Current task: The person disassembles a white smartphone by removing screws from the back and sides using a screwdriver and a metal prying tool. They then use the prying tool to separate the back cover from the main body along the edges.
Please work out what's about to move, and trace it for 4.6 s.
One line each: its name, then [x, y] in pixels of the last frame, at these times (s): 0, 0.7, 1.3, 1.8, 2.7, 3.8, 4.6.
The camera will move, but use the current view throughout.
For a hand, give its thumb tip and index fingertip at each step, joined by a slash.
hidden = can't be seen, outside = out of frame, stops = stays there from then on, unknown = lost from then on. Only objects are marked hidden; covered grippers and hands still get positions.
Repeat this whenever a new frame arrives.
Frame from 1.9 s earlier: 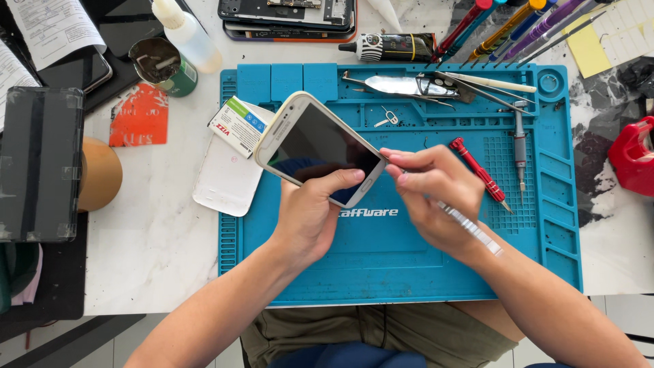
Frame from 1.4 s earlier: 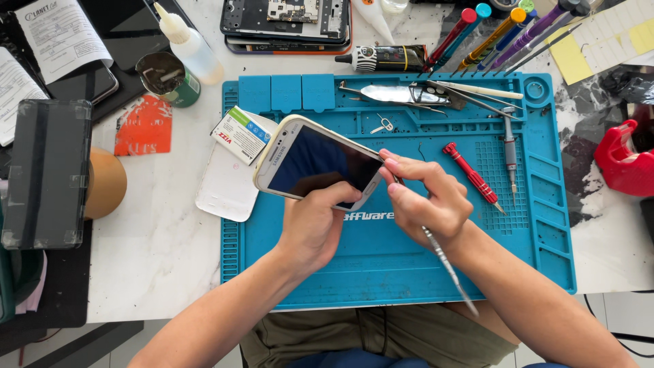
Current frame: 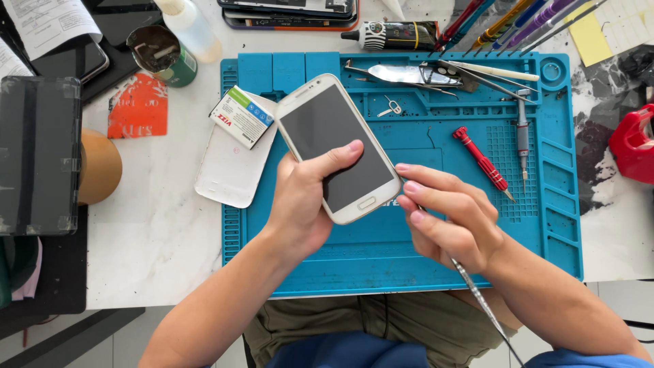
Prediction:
white Samsung smartphone: [336, 148] [353, 163] [369, 177] [379, 181] [381, 183] [357, 164] [354, 157]
metal prying tool: [465, 274] [527, 162] [496, 213] [535, 199] [562, 180] [548, 144] [442, 248]
left hand: [361, 142]/[346, 130] [382, 161]/[381, 150] [397, 179]/[393, 159] [409, 188]/[405, 152] [411, 197]/[407, 152] [382, 162]/[379, 146] [406, 166]/[388, 144]
right hand: [403, 199]/[409, 216] [428, 154]/[452, 157] [412, 163]/[427, 178] [426, 153]/[450, 166] [437, 154]/[457, 161] [438, 154]/[460, 155] [394, 164]/[401, 179]

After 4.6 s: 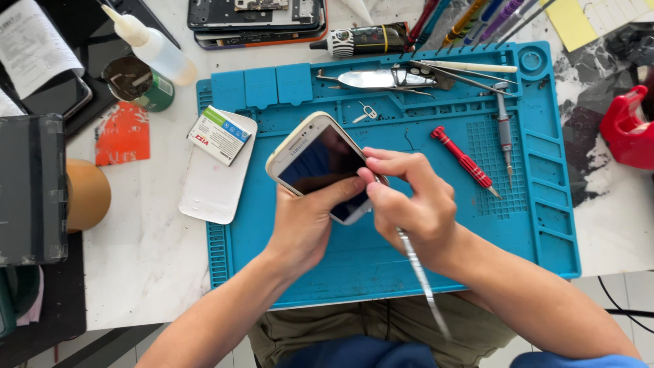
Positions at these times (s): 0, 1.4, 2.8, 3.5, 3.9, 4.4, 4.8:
white Samsung smartphone: [322, 169] [324, 170] [372, 194] [371, 194] [378, 175] [361, 169] [382, 199]
metal prying tool: [412, 256] [398, 125] [381, 155] [383, 157] [416, 123] [416, 179] [454, 125]
left hand: [374, 174]/[356, 153] [330, 157]/[328, 136] [379, 234]/[390, 181] [377, 231]/[391, 173] [383, 228]/[370, 138] [346, 175]/[383, 185] [403, 226]/[390, 197]
right hand: [360, 173]/[367, 188] [367, 191]/[401, 175] [388, 247]/[403, 204] [383, 245]/[401, 203] [385, 215]/[425, 181] [374, 245]/[436, 213] [410, 244]/[457, 192]

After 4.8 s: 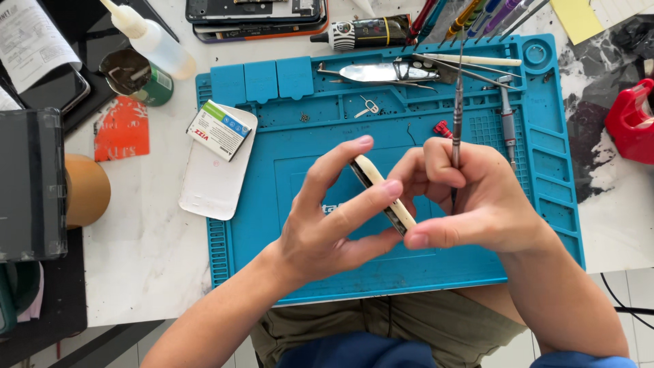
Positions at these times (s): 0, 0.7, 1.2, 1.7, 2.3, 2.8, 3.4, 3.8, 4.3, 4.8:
white Samsung smartphone: [383, 194] [379, 170] [308, 154] [287, 158] [293, 157] [297, 161] [284, 157] [287, 158] [292, 186] [299, 158]
metal prying tool: [458, 118] [497, 110] [483, 115] [462, 159] [413, 251] [457, 200] [398, 272] [451, 151] [376, 145] [409, 122]
left hand: [405, 222]/[392, 192] [400, 201]/[392, 190] [319, 149]/[266, 126] [301, 131]/[252, 122] [305, 128]/[267, 109] [303, 133]/[266, 122] [281, 130]/[238, 129] [266, 142]/[222, 135] [245, 221]/[204, 187] [263, 199]/[218, 181]
right hand: [412, 239]/[460, 187] [412, 193]/[475, 173] [443, 143]/[417, 157] [374, 173]/[402, 162] [357, 188]/[370, 203] [367, 181]/[389, 191] [357, 213]/[379, 233] [402, 166]/[391, 166] [367, 232]/[339, 159] [366, 222]/[366, 130]

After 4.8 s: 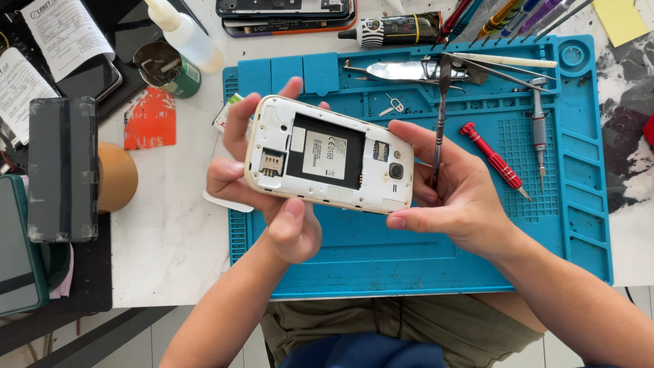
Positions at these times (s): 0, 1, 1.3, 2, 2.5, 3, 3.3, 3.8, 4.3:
white Samsung smartphone: [329, 155] [377, 135] [378, 139] [393, 210] [371, 193] [376, 195] stops
metal prying tool: [440, 123] [460, 96] [457, 98] [444, 113] [507, 191] [495, 203] [504, 208] [506, 213] [544, 243]
left hand: [295, 194]/[252, 175] [368, 170]/[341, 115] [370, 173]/[331, 110] [376, 215]/[406, 181] [386, 194]/[389, 153] [388, 197]/[392, 167] [391, 198]/[394, 169] [394, 197]/[394, 173] [392, 193]/[391, 171]
right hand: [391, 222]/[394, 129] [406, 170]/[432, 97] [406, 171]/[433, 98] [426, 157]/[410, 153] [484, 187]/[439, 169] [462, 197]/[422, 185] [470, 198]/[427, 189] [459, 203]/[420, 194] [486, 217]/[445, 201]

